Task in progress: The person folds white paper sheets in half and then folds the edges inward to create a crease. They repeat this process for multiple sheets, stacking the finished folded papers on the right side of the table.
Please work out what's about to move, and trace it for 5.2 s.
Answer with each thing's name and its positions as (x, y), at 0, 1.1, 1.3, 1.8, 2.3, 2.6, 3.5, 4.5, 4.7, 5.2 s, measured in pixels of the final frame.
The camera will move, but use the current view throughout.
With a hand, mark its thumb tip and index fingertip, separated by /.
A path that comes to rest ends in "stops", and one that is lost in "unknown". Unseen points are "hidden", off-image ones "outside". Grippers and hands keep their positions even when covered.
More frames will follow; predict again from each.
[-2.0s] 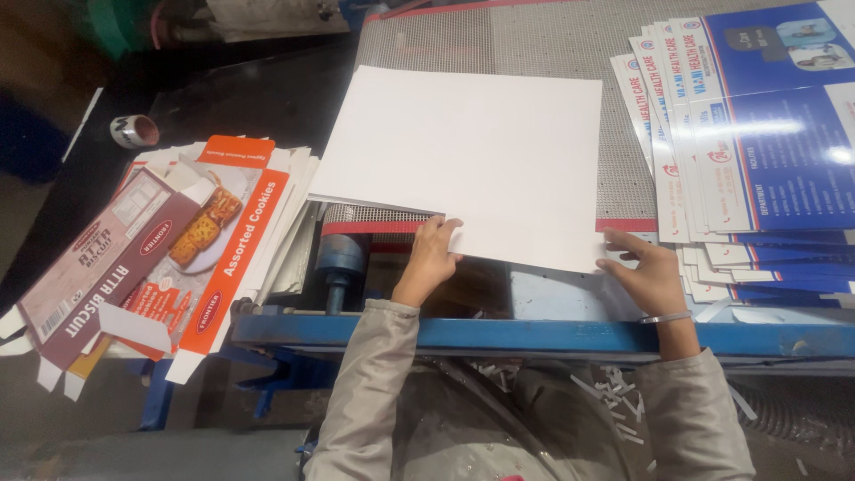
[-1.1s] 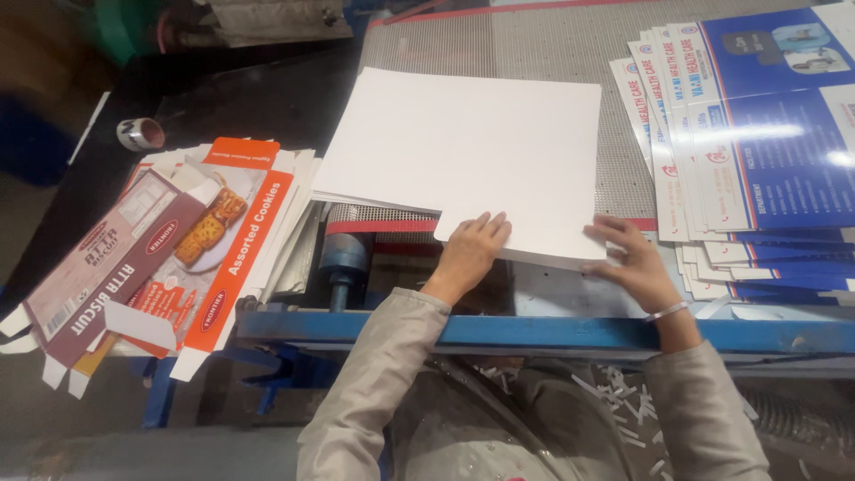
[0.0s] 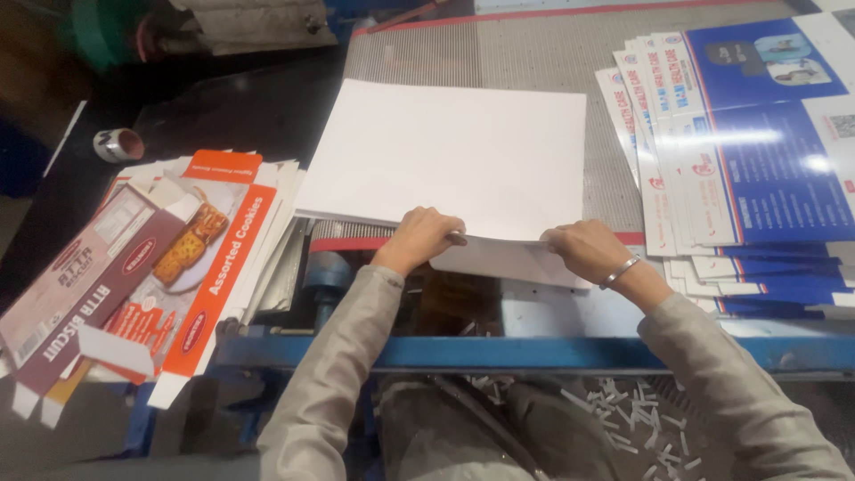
white folder sheets with flap: (452, 160) (450, 151) (456, 170) (460, 159) (461, 175) (458, 165) (455, 152) (456, 153) (454, 160) (461, 156)
left hand: (462, 240)/(456, 234) (515, 189)/(506, 171) (513, 208)/(509, 182) (511, 207)/(506, 196) (493, 268)/(486, 238) (521, 255)/(503, 241) (520, 209)/(516, 190) (419, 189)/(428, 190) (420, 207)/(425, 220) (471, 214)/(443, 200)
right hand: (560, 245)/(556, 249) (525, 218)/(526, 199) (520, 216)/(523, 193) (519, 214)/(518, 190) (565, 272)/(552, 249) (535, 255)/(542, 234) (532, 215)/(531, 188) (545, 216)/(547, 194) (610, 240)/(610, 230) (607, 255)/(606, 245)

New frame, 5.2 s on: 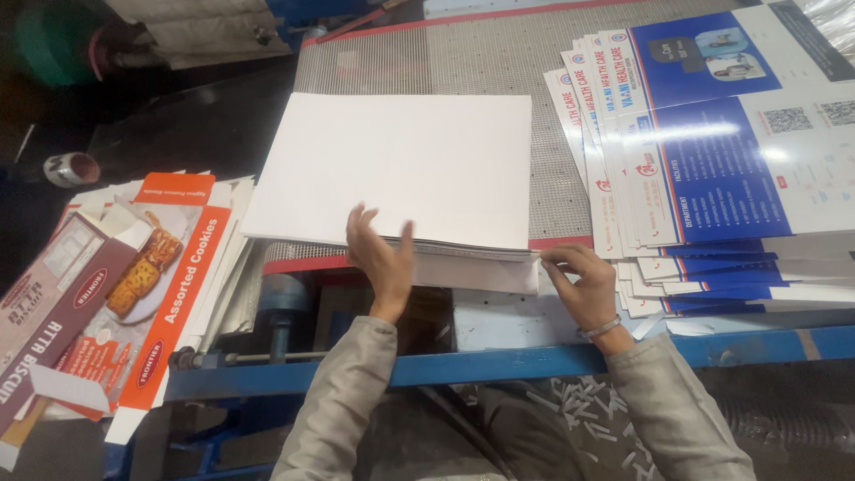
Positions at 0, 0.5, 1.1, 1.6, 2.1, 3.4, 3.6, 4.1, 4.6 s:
white folder sheets with flap: (398, 170) (397, 169) (395, 173) (399, 165) (397, 163) (482, 139) (479, 136) (481, 120) (480, 123)
left hand: (413, 227)/(386, 214) (461, 246)/(462, 238) (465, 245)/(454, 244) (471, 249)/(459, 210) (451, 255)/(449, 200) (435, 256)/(430, 243) (432, 259)/(429, 251) (429, 253)/(421, 228) (426, 254)/(417, 218)
right hand: (547, 262)/(545, 252) (544, 270)/(543, 262) (536, 270)/(546, 248) (526, 232)/(535, 216) (531, 234)/(536, 227) (438, 251)/(432, 250) (445, 255)/(441, 256) (443, 249)/(442, 228) (442, 244)/(444, 240)

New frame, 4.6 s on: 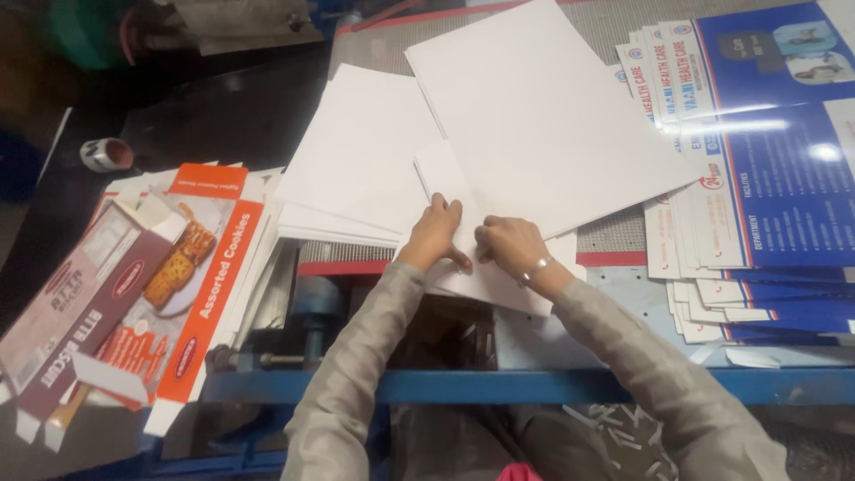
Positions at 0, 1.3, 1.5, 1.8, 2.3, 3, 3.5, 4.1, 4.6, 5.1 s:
white folder sheets with flap: (537, 123) (542, 125) (542, 126) (506, 147) (459, 119) stops
white folder sheets with flap: (381, 158) (381, 158) (381, 158) (381, 158) (406, 184) stops
left hand: (466, 261)/(457, 221) (470, 266)/(450, 222) (455, 229)/(436, 195) (440, 208)/(441, 192) (451, 217)/(450, 203) (432, 199)/(431, 197) stops
right hand: (485, 253)/(487, 249) (474, 265)/(468, 252) (483, 267)/(477, 264) (505, 269)/(492, 273) (536, 297)/(516, 250) (545, 310)/(537, 288) stops

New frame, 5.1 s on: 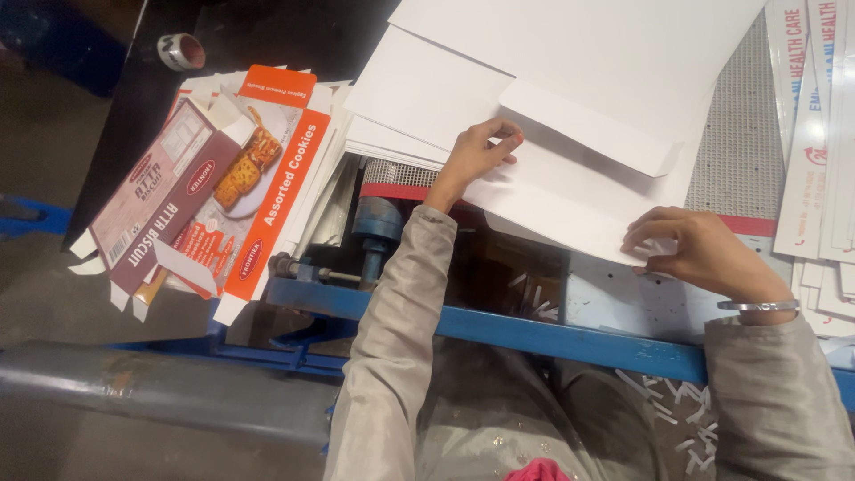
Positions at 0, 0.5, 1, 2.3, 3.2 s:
white folder sheets with flap: (489, 110) (489, 111) (495, 112) (506, 88) (508, 64)
left hand: (520, 138)/(519, 136) (529, 148)/(526, 144) (556, 244)/(579, 204) (540, 206)/(531, 195) (540, 224)/(530, 184)
right hand: (638, 270)/(629, 245) (642, 259)/(627, 246) (619, 244)/(613, 235) (553, 197)/(543, 200) (563, 187)/(558, 188)

